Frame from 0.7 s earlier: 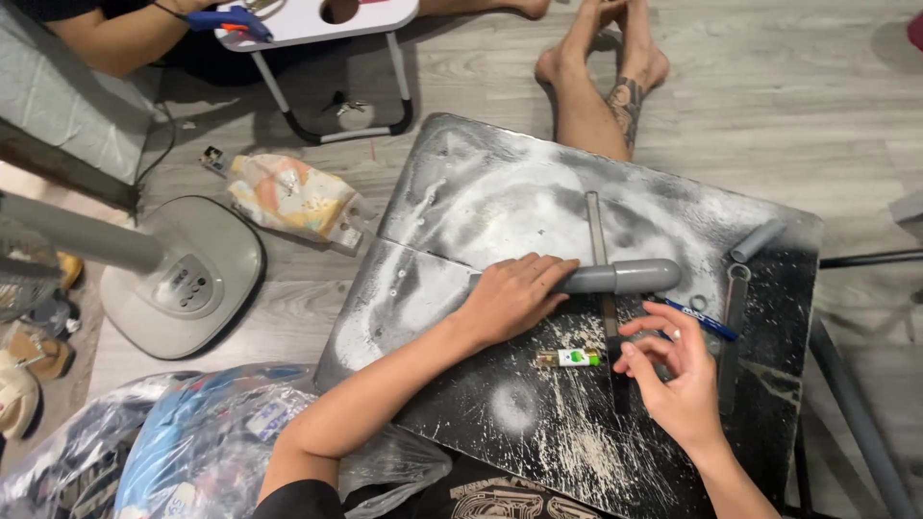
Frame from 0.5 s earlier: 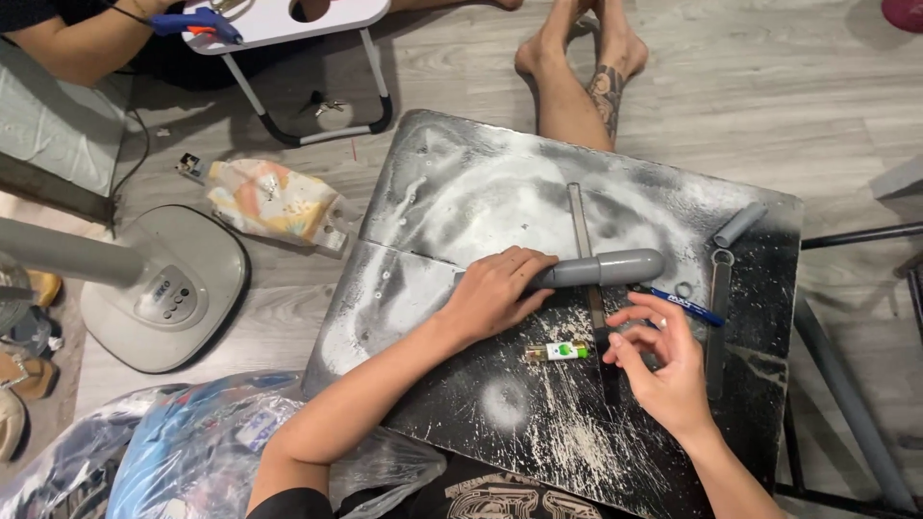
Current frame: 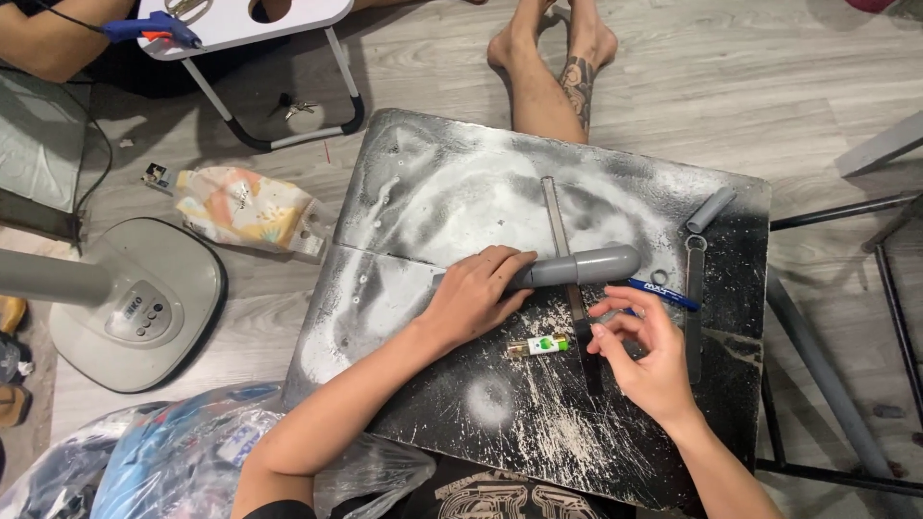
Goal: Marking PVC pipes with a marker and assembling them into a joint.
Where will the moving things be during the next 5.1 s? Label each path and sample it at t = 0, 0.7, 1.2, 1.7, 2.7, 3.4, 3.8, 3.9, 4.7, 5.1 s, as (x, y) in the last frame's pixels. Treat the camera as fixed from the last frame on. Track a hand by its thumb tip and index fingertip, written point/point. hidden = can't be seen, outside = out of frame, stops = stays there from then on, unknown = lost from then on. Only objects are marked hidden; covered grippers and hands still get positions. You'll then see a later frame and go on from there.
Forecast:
right hand: (598, 328)/(606, 290) (600, 315)/(602, 289) (597, 317)/(598, 291) (595, 318)/(596, 294) (593, 319)/(592, 297) stops

